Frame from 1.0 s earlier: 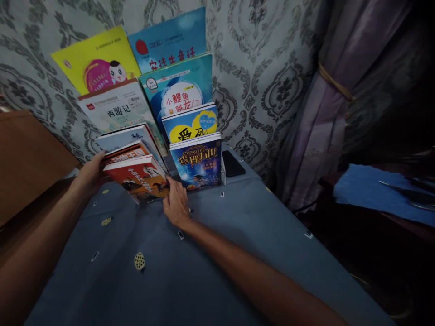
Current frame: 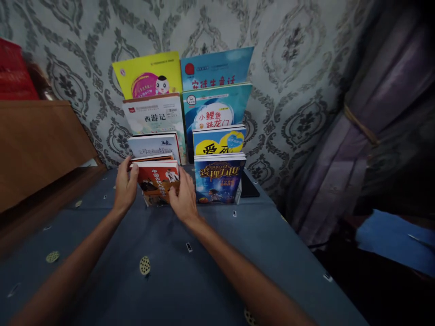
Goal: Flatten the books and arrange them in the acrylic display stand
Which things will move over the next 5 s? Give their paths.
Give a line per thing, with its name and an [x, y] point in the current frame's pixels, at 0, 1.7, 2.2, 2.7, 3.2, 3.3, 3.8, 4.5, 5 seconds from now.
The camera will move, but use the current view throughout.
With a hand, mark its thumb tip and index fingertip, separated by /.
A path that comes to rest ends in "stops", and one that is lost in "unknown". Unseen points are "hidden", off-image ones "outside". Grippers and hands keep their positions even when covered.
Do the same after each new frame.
left hand: [136, 164]/[134, 156] [149, 182]/[136, 167] [147, 185]/[139, 171] [144, 179]/[140, 166] [143, 175]/[142, 164] [144, 176]/[142, 165] [145, 179]/[142, 169] [143, 178]/[143, 171] [142, 178]/[135, 164]
right hand: [174, 188]/[178, 166] [177, 193]/[180, 176] [177, 191]/[178, 181] [177, 191]/[179, 184] [176, 195]/[180, 186] [177, 196]/[180, 185] [176, 196]/[179, 183] [176, 194]/[178, 190] [178, 198]/[178, 184]

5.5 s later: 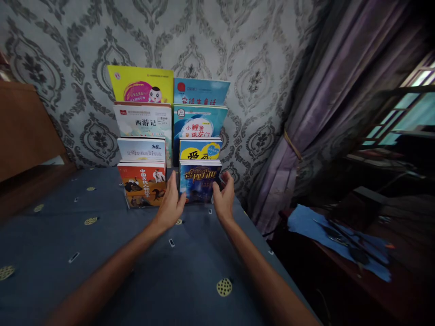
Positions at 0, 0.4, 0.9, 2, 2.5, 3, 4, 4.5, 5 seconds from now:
left hand: [185, 192]/[176, 170] [186, 191]/[179, 170] [186, 192]/[180, 171] outside unknown
right hand: [216, 182]/[223, 171] [210, 185]/[218, 172] [208, 186]/[216, 173] [204, 196]/[214, 184] [200, 202]/[203, 197] [166, 201]/[168, 184] [164, 169]/[163, 161] stops

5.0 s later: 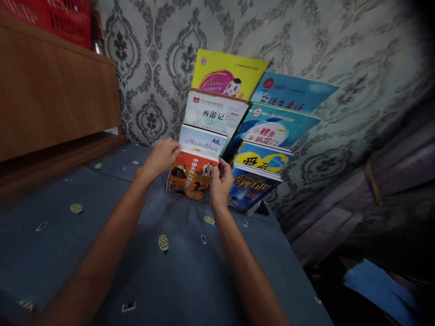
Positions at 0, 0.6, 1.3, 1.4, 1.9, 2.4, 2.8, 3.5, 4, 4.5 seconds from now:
left hand: [179, 149]/[182, 153] [178, 149]/[181, 151] [176, 151]/[181, 150] [176, 152]/[180, 150] [177, 152]/[178, 143] [176, 151]/[180, 151] [178, 151]/[182, 150] [184, 154]/[183, 140] [193, 151]/[186, 131] [189, 140]/[185, 128]
right hand: [216, 166]/[216, 157] [216, 165]/[217, 155] [217, 164]/[216, 154] [217, 164]/[215, 155] [213, 166]/[214, 156] [209, 168]/[212, 158] [208, 170]/[216, 157] [208, 166]/[215, 155] [218, 148]/[221, 141] [220, 152]/[219, 143]

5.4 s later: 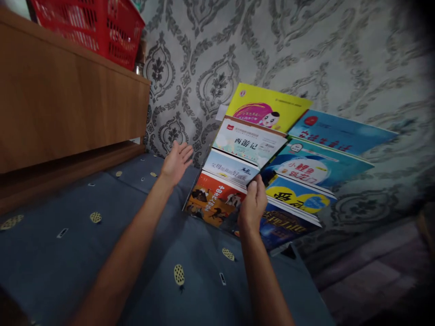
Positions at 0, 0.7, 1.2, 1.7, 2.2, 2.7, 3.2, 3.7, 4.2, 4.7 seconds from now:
left hand: [173, 141]/[187, 140] [204, 154]/[213, 158] [204, 161]/[207, 155] [203, 161]/[212, 169] [204, 162]/[215, 168] [200, 162]/[211, 167] [207, 164]/[217, 168] [209, 165]/[214, 167] [205, 154]/[205, 154] [275, 199]/[271, 185]
right hand: [253, 181]/[254, 172] [243, 185]/[241, 176] [242, 187]/[241, 175] [243, 186]/[243, 175] [243, 185]/[243, 175] [244, 184]/[245, 173] [244, 184]/[244, 174] [247, 182]/[246, 171] [403, 221]/[418, 202] [408, 232]/[400, 215]

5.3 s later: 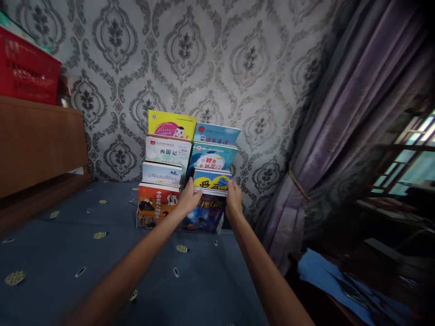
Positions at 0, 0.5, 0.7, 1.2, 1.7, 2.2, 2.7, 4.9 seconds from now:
left hand: [202, 190]/[194, 176] [202, 193]/[197, 176] [201, 187]/[193, 168] [198, 181]/[200, 166] [179, 169]/[186, 163] [152, 176]/[157, 166] [140, 207]/[145, 196] [146, 171]/[151, 160]
right hand: [229, 180]/[224, 177] [228, 181]/[223, 178] [229, 178]/[229, 171] [219, 177]/[216, 171] [221, 181]/[220, 170] [241, 222]/[239, 210] [229, 237]/[227, 228] unknown

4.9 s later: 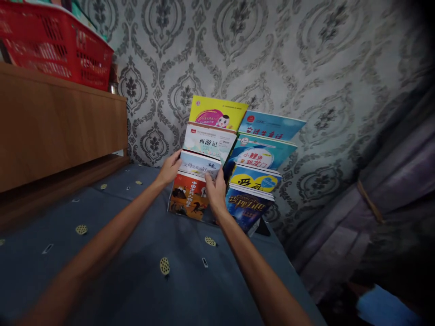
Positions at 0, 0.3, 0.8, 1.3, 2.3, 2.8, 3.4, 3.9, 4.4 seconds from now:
left hand: [183, 160]/[189, 150] [173, 166]/[177, 163] [176, 176]/[179, 168] [176, 177]/[180, 172] [179, 175]/[181, 166] [181, 165]/[180, 155] [183, 163]/[186, 155] [182, 164]/[186, 154] [182, 164]/[185, 157]

